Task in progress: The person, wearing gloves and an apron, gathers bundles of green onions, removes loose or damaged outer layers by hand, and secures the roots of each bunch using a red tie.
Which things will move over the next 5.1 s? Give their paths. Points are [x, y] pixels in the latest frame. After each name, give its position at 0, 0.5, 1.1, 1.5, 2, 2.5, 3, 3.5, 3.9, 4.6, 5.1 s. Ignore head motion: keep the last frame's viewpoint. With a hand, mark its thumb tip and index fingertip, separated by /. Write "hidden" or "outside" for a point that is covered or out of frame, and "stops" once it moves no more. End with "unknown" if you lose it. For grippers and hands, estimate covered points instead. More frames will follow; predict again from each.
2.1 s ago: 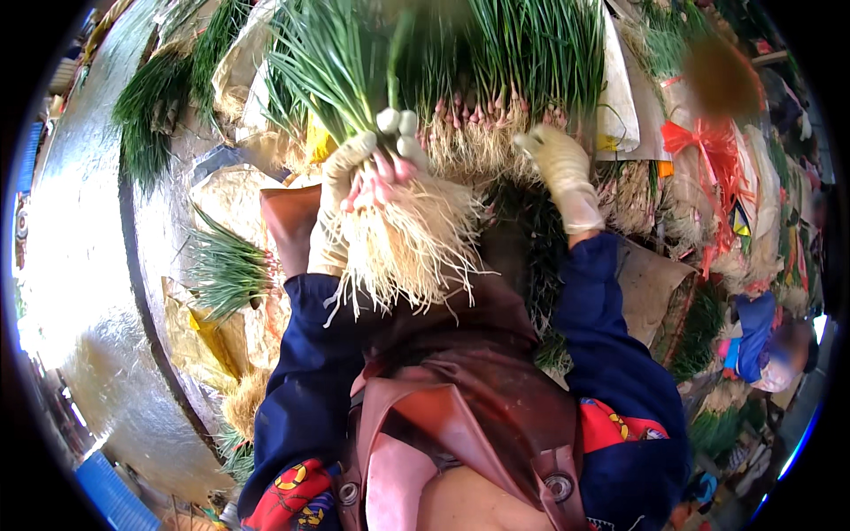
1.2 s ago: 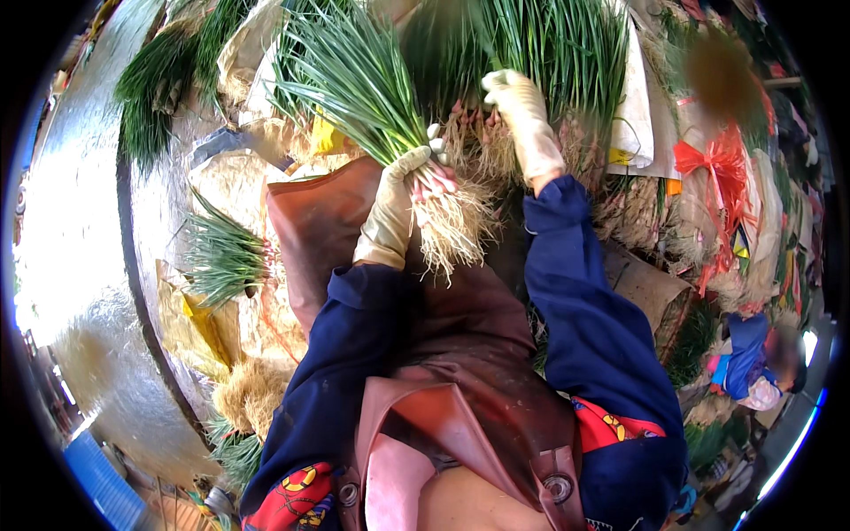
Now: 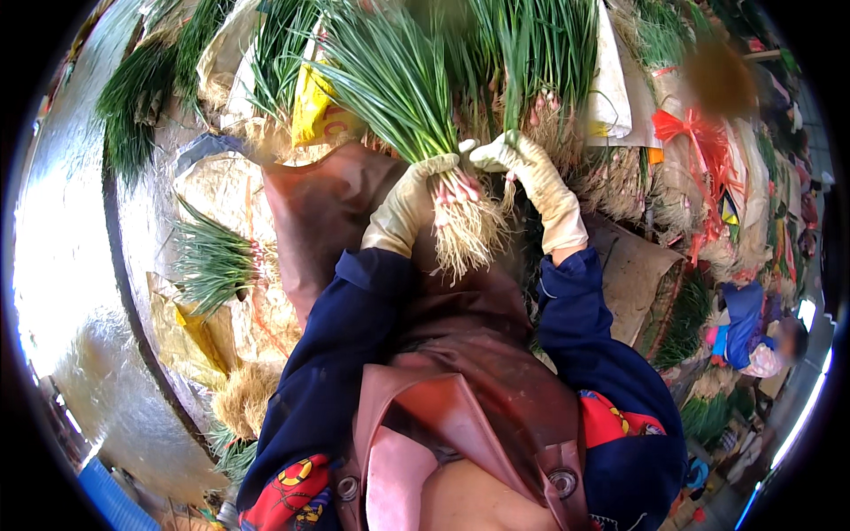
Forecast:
large bunch of green onions: [425, 135] [415, 138] [401, 143] [387, 138] [401, 137] [371, 139] [383, 135] [378, 136] [387, 137] [386, 139] [372, 142]
left hand: [450, 161]/[469, 150] [437, 163]/[461, 150] [425, 169]/[444, 156] [404, 163]/[425, 136] [426, 158]/[442, 140] [391, 162]/[412, 131] [405, 156]/[419, 128] [404, 156]/[417, 127] [408, 153]/[421, 124] [392, 163]/[414, 141] [366, 174]/[383, 148]
right hand: [498, 147]/[489, 149] [563, 191]/[562, 193] [490, 120]/[498, 130] [461, 89]/[480, 102] [448, 113]/[456, 118] [476, 127]/[497, 129] [431, 87]/[460, 79] [458, 76]/[462, 81] [466, 64]/[469, 57] [456, 108]/[439, 112] [426, 124]/[421, 115]

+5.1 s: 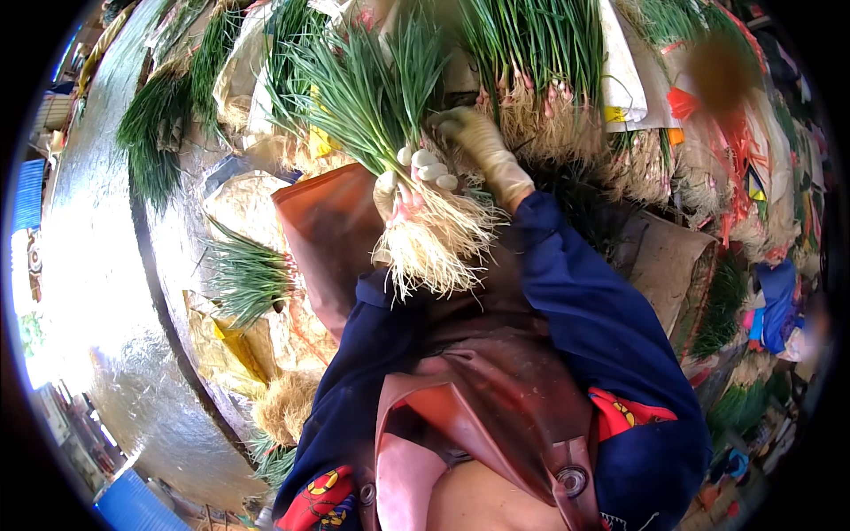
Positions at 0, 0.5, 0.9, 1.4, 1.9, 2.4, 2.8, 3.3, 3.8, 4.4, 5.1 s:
large bunch of green onions: [390, 149] [413, 148] [416, 161] [400, 173] [422, 169] [418, 193] [437, 201] [478, 181] [474, 192] [452, 198] [345, 275]
left hand: [387, 180]/[402, 153] [427, 174]/[450, 158] [421, 181]/[438, 168] [386, 199]/[396, 177] [423, 188]/[445, 169] [422, 207]/[438, 190] [447, 206]/[472, 196] [488, 177]/[513, 161] [488, 188]/[509, 176] [458, 235]/[477, 226] [297, 264]/[306, 245]
right hand: [445, 126]/[440, 117] [443, 111]/[465, 112] [491, 97]/[499, 103] [481, 133]/[499, 136] [453, 155]/[454, 157] [527, 121]/[530, 132] [464, 146]/[462, 139] [569, 240]/[553, 195] [495, 217]/[495, 174] [502, 192]/[472, 206] [561, 166]/[551, 168]

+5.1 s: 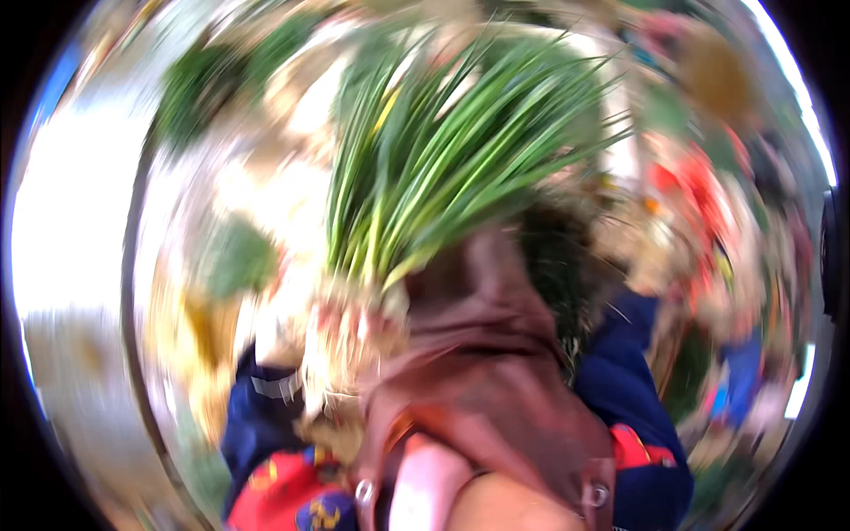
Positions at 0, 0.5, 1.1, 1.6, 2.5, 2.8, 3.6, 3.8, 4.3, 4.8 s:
large bunch of green onions: [385, 232] [188, 233] [248, 250] [245, 246] [257, 243] stops
loose handful of green onions: hidden hidden hidden hidden [488, 105] [488, 105] [462, 95] [479, 112] [539, 123] hidden
left hand: [327, 224]/[339, 212] [204, 246]/[210, 235] [277, 249]/[282, 247] [309, 260]/[289, 244] [272, 284]/[268, 277] [274, 180]/[267, 165] [432, 141]/[428, 130] [478, 146]/[475, 133] [492, 175]/[488, 166] [531, 187]/[528, 189]
right hand: [565, 211]/[555, 214] [572, 231]/[564, 236] [572, 258]/[565, 263] [559, 254]/[552, 258] [544, 259]/[562, 248] [542, 157]/[542, 157] [439, 106]/[474, 94] [475, 96]/[468, 97] [595, 155]/[597, 166] [542, 187]/[554, 188]

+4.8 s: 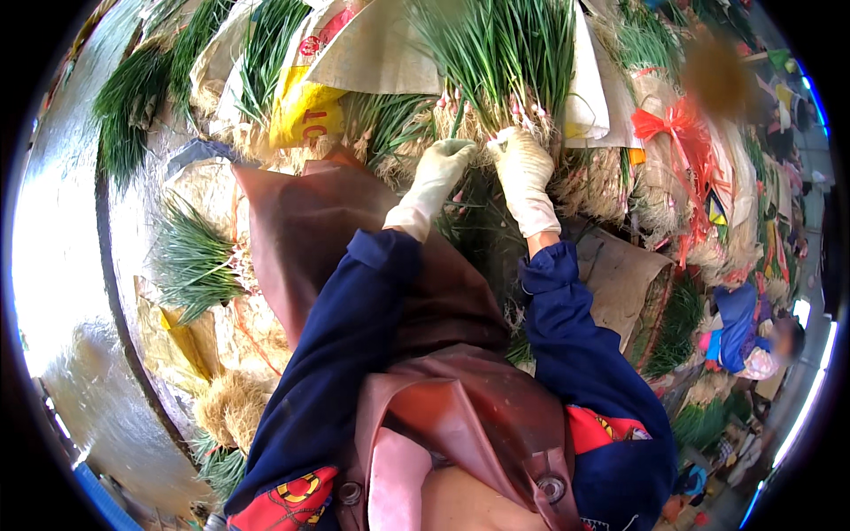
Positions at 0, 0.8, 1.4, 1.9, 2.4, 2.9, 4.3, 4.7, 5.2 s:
small bunch of green onions: [458, 122] [460, 148] [459, 177] [445, 159] [426, 154] [437, 160] [421, 164] [412, 165] [425, 170]
left hand: [473, 150]/[472, 150] [470, 188]/[471, 189] [442, 199]/[449, 212] [440, 168]/[466, 169] [451, 163]/[460, 158] [459, 178]/[469, 178] [437, 170]/[455, 166] [439, 163]/[450, 163] [452, 181]/[459, 179]
right hand: [490, 143]/[506, 142] [463, 140]/[474, 140] [482, 161]/[454, 179] [467, 192]/[457, 182] [498, 134]/[512, 140] [466, 137]/[471, 140] [461, 144]/[462, 147] [522, 156]/[537, 161] [450, 140]/[448, 154]

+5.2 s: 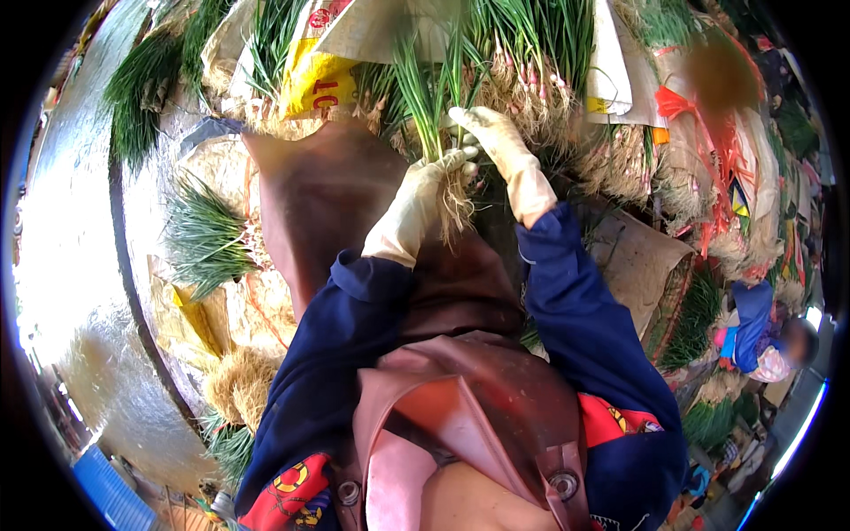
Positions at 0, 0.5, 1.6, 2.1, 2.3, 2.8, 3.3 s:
small bunch of green onions: [433, 141] [391, 149] [359, 148] [389, 132] [406, 122] [443, 124] [431, 141]
left hand: [461, 151]/[469, 149] [410, 160]/[427, 156] [374, 155]/[395, 148] [413, 134]/[428, 127] [446, 134]/[452, 119] [472, 130]/[478, 131] [450, 155]/[467, 154]
right hand: [458, 109]/[457, 125] [494, 114]/[511, 125] [493, 129]/[513, 115] [526, 190]/[536, 181] [540, 82]/[545, 91] [469, 107]/[477, 107] [481, 105]/[461, 110]

